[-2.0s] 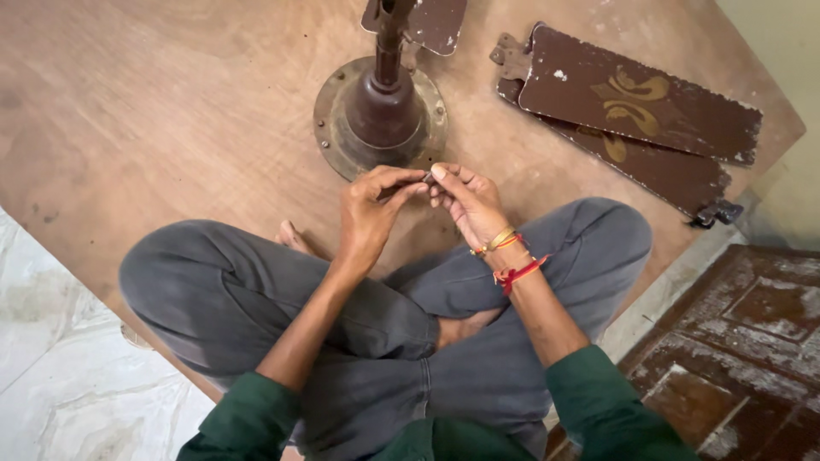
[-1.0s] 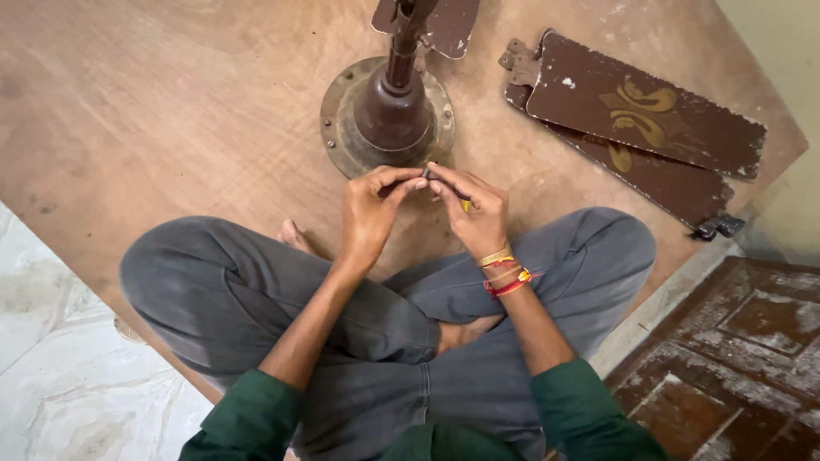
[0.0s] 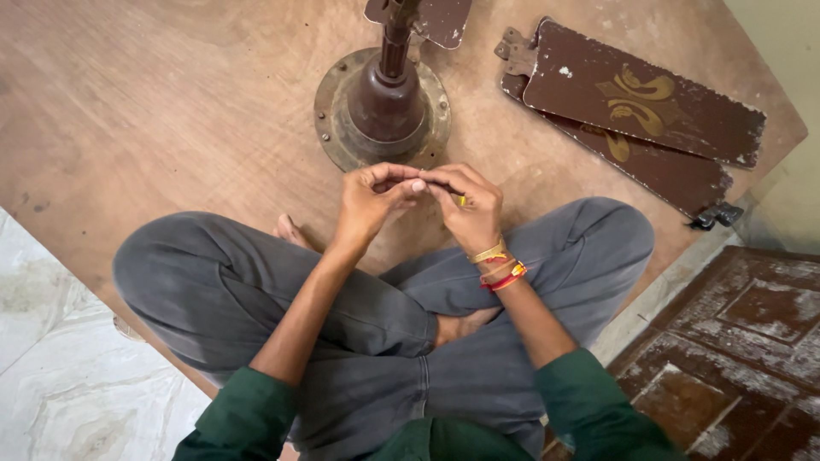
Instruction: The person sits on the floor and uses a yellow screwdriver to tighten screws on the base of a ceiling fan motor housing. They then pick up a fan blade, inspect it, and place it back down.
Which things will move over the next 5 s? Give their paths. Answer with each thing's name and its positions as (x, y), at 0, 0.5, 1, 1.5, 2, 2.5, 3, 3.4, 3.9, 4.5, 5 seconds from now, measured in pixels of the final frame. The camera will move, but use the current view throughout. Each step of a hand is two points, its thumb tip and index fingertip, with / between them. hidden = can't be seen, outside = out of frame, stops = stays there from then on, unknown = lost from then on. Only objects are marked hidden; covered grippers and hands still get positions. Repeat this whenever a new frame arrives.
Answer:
small metal screw: (423, 178) (429, 178) (425, 149) stops
left hand: (418, 183)/(419, 174) (420, 183)/(419, 175) (331, 169)/(311, 112) (347, 175)/(306, 114) (350, 183)/(308, 114) stops
right hand: (432, 184)/(427, 172) (440, 179)/(437, 168) (432, 153)/(431, 143) (430, 154)/(425, 146) (421, 155)/(437, 149) (420, 156)/(439, 140) (420, 153)/(430, 142) (418, 154)/(441, 142) (417, 157)/(438, 146) (422, 153)/(423, 143) (419, 146)/(440, 144)

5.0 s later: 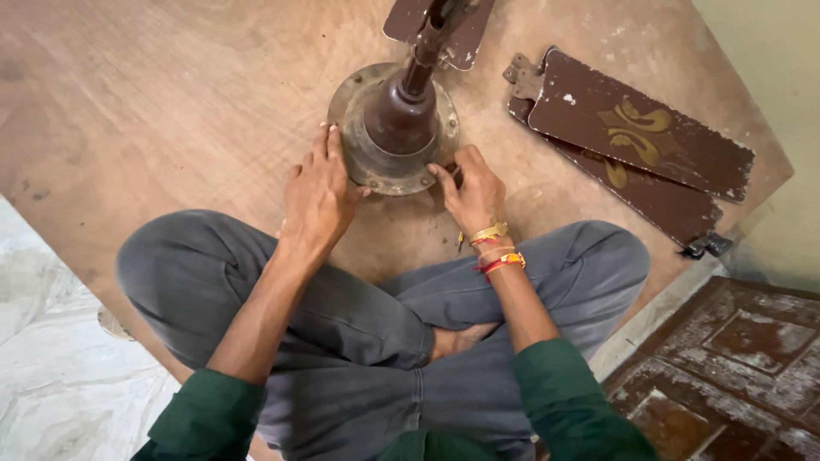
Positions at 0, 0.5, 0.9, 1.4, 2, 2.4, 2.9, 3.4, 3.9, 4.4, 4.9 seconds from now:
yellow screwdriver: (461, 237) (461, 237) (461, 237) (461, 237) (461, 237) (463, 218) (462, 161) (458, 160) (444, 164) stops
left hand: (365, 193)/(329, 125) (361, 190)/(332, 127) (365, 189)/(342, 127) stops
right hand: (431, 164)/(451, 164) (428, 167)/(454, 163) (432, 167)/(449, 164) (431, 169)/(452, 168) (477, 151)/(481, 157) (455, 203)/(475, 185) (479, 154)/(503, 139) (473, 154)/(498, 139) (464, 155)/(472, 124) (463, 158)/(471, 126) (458, 154)/(472, 117)

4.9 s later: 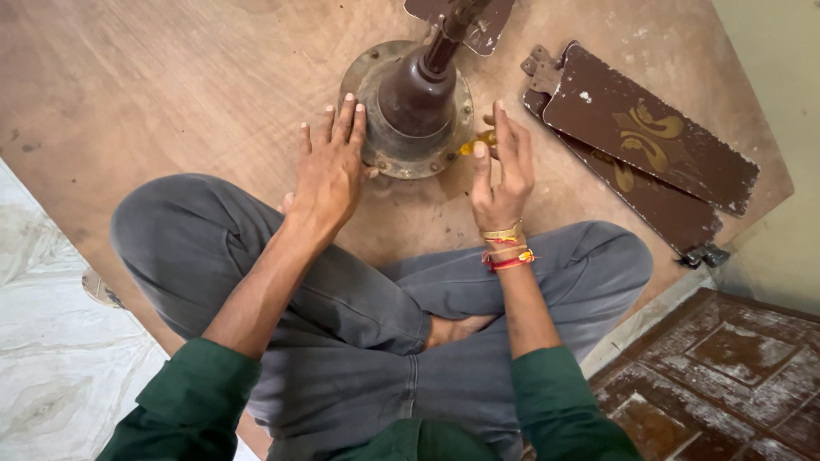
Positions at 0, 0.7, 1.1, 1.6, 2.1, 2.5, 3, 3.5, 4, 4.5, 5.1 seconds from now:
yellow screwdriver: (474, 147) (466, 145) (462, 146) (456, 141) (460, 144) (452, 157) (436, 164) (433, 163) (427, 166) (421, 167) (433, 166)
right hand: (478, 141)/(498, 104) (479, 138)/(496, 107) (476, 141)/(493, 106) (470, 141)/(480, 107) (474, 140)/(483, 123) (471, 152)/(486, 131) (457, 156)/(471, 132) (453, 155)/(474, 128) (444, 157)/(459, 133) (445, 154)/(458, 125) (444, 150)/(466, 129)

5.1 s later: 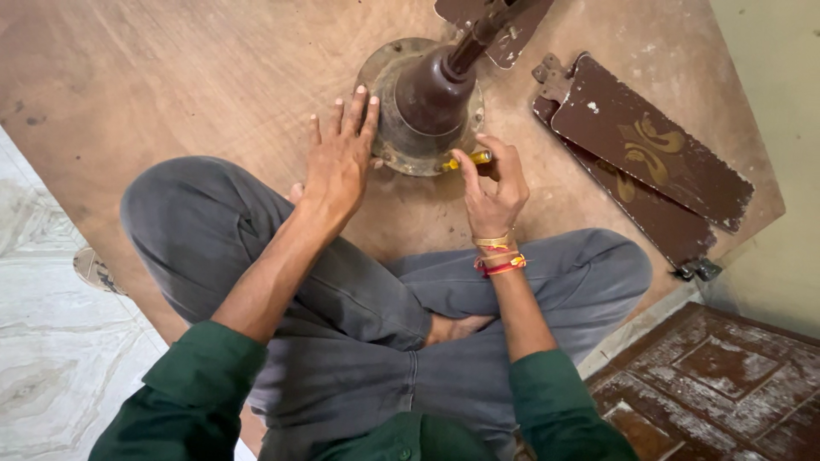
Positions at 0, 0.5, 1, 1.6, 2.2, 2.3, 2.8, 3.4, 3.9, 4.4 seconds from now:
yellow screwdriver: (465, 160) (462, 160) (456, 164) (459, 157) (501, 157) (515, 160) (494, 155) (467, 167) (462, 174) (461, 173)
ceiling fan motor housing with downrod: (420, 104) (420, 104) (420, 104) (420, 104) (420, 104) (420, 104) (424, 104) (430, 103) (443, 104) (437, 102)
brown fan blade with gold motif: (515, 28) (515, 28) (515, 28) (515, 28) (515, 28) (515, 28) outside (620, 64) (634, 106) (632, 106)
left hand: (377, 162)/(373, 97) (378, 164)/(372, 99) (377, 164)/(372, 98) (377, 163)/(373, 98) (376, 164)/(367, 99) (378, 163)/(350, 99) (396, 164)/(365, 119) (390, 144)/(392, 55) (485, 95)/(479, 41) (485, 94)/(487, 50)
right hand: (459, 151)/(483, 131) (453, 151)/(476, 143) (450, 153)/(469, 125) (467, 152)/(473, 132) (510, 150)/(527, 133) (528, 153)/(540, 137) (480, 140)/(476, 146) (448, 161)/(456, 179) (441, 166)/(443, 179) (442, 164)/(441, 177)

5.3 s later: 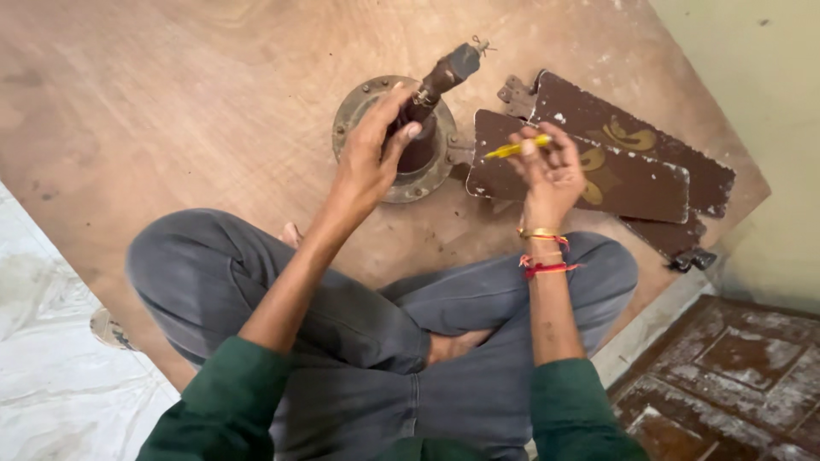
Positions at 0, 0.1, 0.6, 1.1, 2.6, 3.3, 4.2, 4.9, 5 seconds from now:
yellow screwdriver: (516, 149) (522, 140) (483, 134) (482, 134) (460, 136) (470, 132) (476, 133) (468, 137) (470, 137)
left hand: (415, 128)/(410, 82) (403, 147)/(379, 80) (375, 189)/(313, 124) (383, 203)/(321, 137) stops
right hand: (527, 142)/(543, 122) (537, 134)/(555, 118) (492, 130)/(506, 116) (490, 128)/(508, 118) (461, 135)/(459, 124) (466, 137)/(470, 109) (484, 133)/(492, 110) (465, 141)/(473, 117) (464, 137)/(473, 117)

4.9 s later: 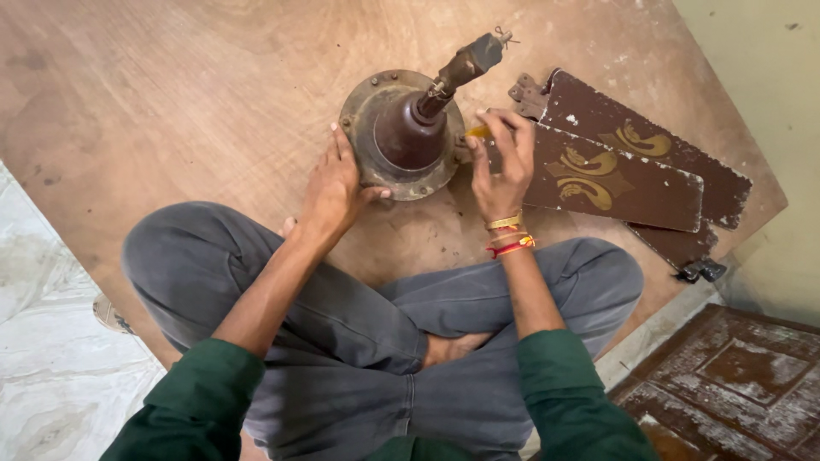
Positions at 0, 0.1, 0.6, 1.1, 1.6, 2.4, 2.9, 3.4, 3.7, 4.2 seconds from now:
yellow screwdriver: (479, 132) (481, 132) (481, 132) (489, 144) (483, 147) (477, 145) (482, 146) (480, 144) (475, 150) (471, 151)
right hand: (476, 136)/(486, 112) (475, 131)/(486, 111) (485, 129)/(495, 109) (488, 138)/(510, 120) (481, 139)/(499, 129) (479, 143)/(484, 116) (486, 145)/(499, 115) (484, 145)/(495, 118) (475, 145)/(483, 126) (471, 147)/(479, 129)

